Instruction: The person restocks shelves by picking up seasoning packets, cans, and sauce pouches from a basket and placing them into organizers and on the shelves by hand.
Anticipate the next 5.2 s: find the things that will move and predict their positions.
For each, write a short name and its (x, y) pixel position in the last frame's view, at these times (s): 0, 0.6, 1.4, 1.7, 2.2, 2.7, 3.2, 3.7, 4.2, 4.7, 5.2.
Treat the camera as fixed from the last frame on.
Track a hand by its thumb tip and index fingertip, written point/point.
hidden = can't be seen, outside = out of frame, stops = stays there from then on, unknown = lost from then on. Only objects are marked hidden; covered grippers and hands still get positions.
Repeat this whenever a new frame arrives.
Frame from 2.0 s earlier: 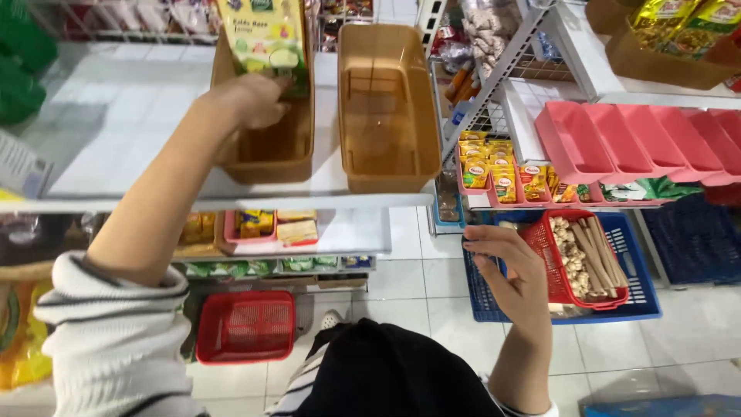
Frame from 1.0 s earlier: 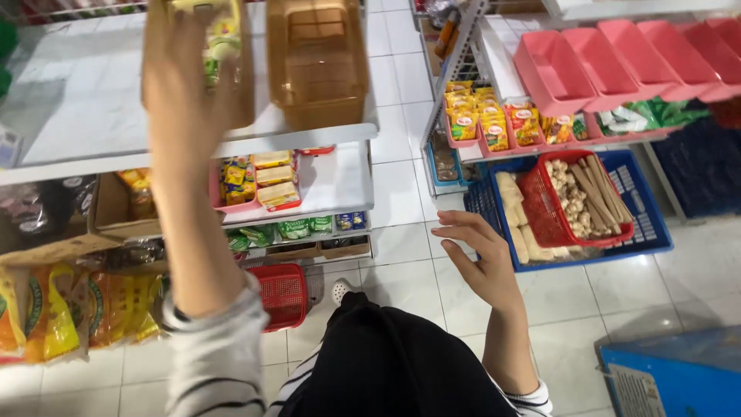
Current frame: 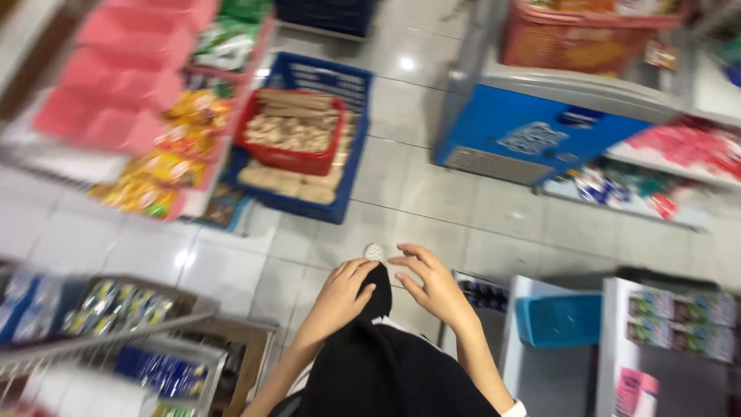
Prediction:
yellow-green mushroom broth pouch: hidden (554, 30) (554, 30) (548, 53) (557, 28) outside (419, 125) (303, 226) (311, 314) (233, 346) outside
left hand: (373, 286)/(376, 261) (462, 185)/(471, 162) (552, 65)/(558, 53) (535, 89)/(531, 90) (569, 61)/(566, 60) (473, 73)/(474, 67) (406, 139)/(415, 131) (312, 248)/(304, 228) (332, 328)/(316, 307) (241, 354)/(228, 353) outside
right hand: (399, 276)/(392, 261) (479, 182)/(476, 167) (559, 67)/(558, 54) (549, 71)/(553, 48) (554, 53)/(574, 17) outside (408, 102)/(384, 87) (344, 255)/(307, 262) (357, 312)/(326, 341) (178, 337)/(155, 358) outside

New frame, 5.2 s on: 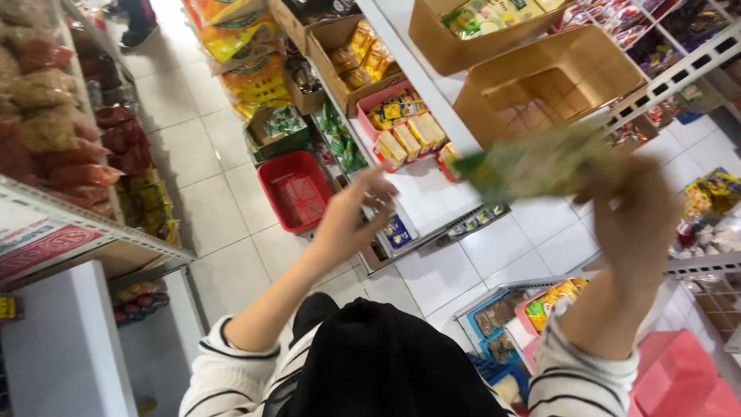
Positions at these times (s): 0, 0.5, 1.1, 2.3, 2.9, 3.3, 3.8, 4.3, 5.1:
yellow-green mushroom broth pouch: (538, 164) outside (539, 2) (542, 5) outside outside outside hidden hidden
left hand: (389, 211)/(390, 169) (438, 31)/outside (483, 52)/(480, 58) (503, 55)/(506, 45) (509, 46)/(508, 43) (504, 21)/(512, 16) (429, 245)/(462, 252) (385, 411)/outside outside
right hand: (598, 171)/(604, 167) outside (537, 28)/outside (528, 51)/(550, 23) (504, 132)/(518, 111) (499, 173)/(519, 159) (470, 276)/(491, 273) outside outside

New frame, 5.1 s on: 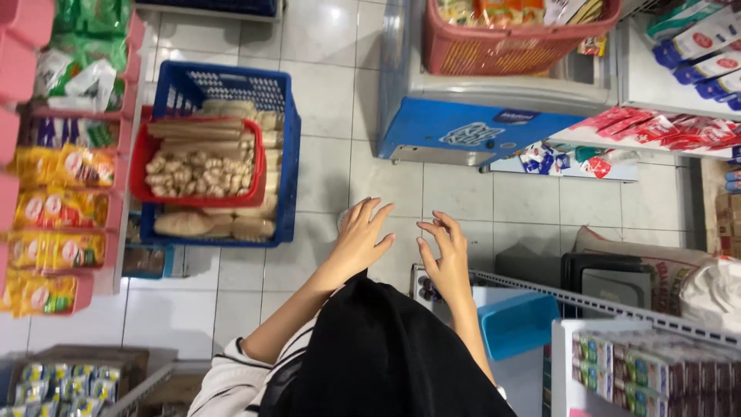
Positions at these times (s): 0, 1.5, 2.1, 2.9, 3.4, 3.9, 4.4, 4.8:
yellow-green mushroom broth pouch: hidden (435, 59) (453, 48) (395, 52) (384, 105) (296, 238) (278, 319) (172, 411)
left hand: (393, 240)/(391, 207) (451, 86)/(438, 72) (450, 44)/(446, 10) (382, 67)/(393, 59) (363, 118)/(377, 95) (293, 268)/(288, 235) (268, 345)/(262, 323) (212, 404)/(196, 410)
right hand: (419, 241)/(420, 226) (445, 64)/(437, 35) (458, 39)/(444, 32) (438, 32)/(432, 4) (380, 88)/(356, 55) (334, 271)/(291, 268) (262, 301)/(244, 308) (164, 388)/(119, 398)

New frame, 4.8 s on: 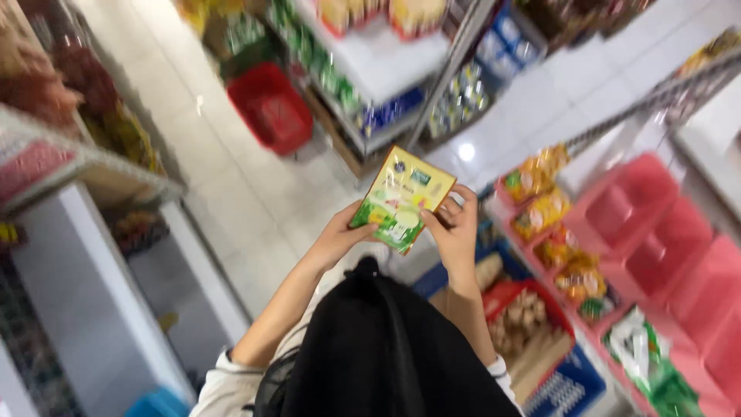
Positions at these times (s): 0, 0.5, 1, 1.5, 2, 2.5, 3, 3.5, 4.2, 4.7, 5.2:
yellow-green mushroom broth pouch: (402, 199) outside outside outside outside outside outside outside outside outside outside
left hand: (376, 225)/(382, 204) (342, 16)/outside outside outside outside outside outside outside outside outside outside
right hand: (423, 215)/(449, 188) outside outside outside outside outside outside outside outside outside unknown

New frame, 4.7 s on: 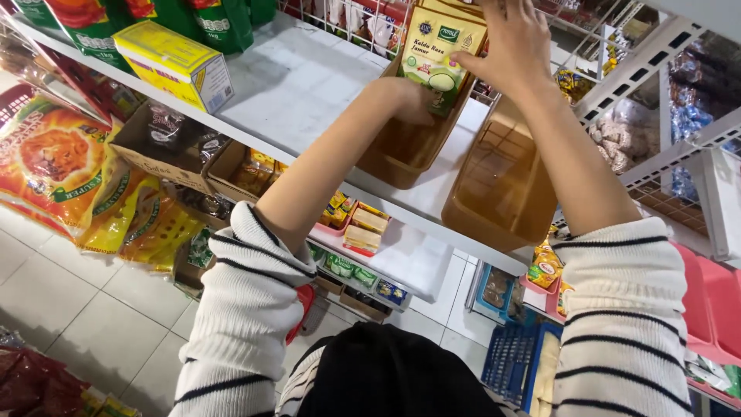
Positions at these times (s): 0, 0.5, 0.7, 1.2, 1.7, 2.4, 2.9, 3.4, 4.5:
left hand: (428, 124)/(429, 105) (425, 126)/(424, 105) (418, 138)/(424, 110) (387, 196)/(403, 185) (460, 314)/(491, 295) outside outside outside outside

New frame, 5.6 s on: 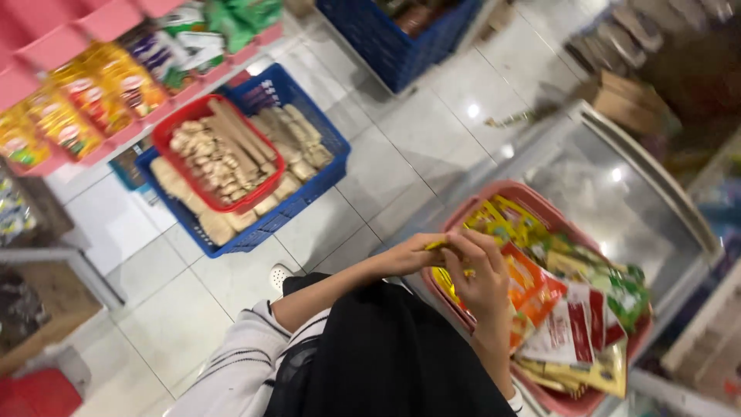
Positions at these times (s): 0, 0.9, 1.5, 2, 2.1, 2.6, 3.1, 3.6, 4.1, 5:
yellow Racik seasoning packet: (440, 246) (233, 207) (213, 164) (304, 125) (325, 105) (334, 79) (325, 38) outside hidden hidden
left hand: (448, 256)/(463, 244) (213, 223)/(250, 194) (231, 204)/(231, 188) (306, 157)/(307, 147) (323, 143)/(323, 134) (328, 126)/(322, 116) (314, 79)/(310, 73) outside outside outside
right hand: (446, 250)/(453, 239) (265, 166)/(254, 136) (240, 163)/(239, 152) (319, 133)/(320, 125) (340, 119)/(341, 110) (356, 102)/(352, 86) (349, 63)/(342, 55) outside outside outside

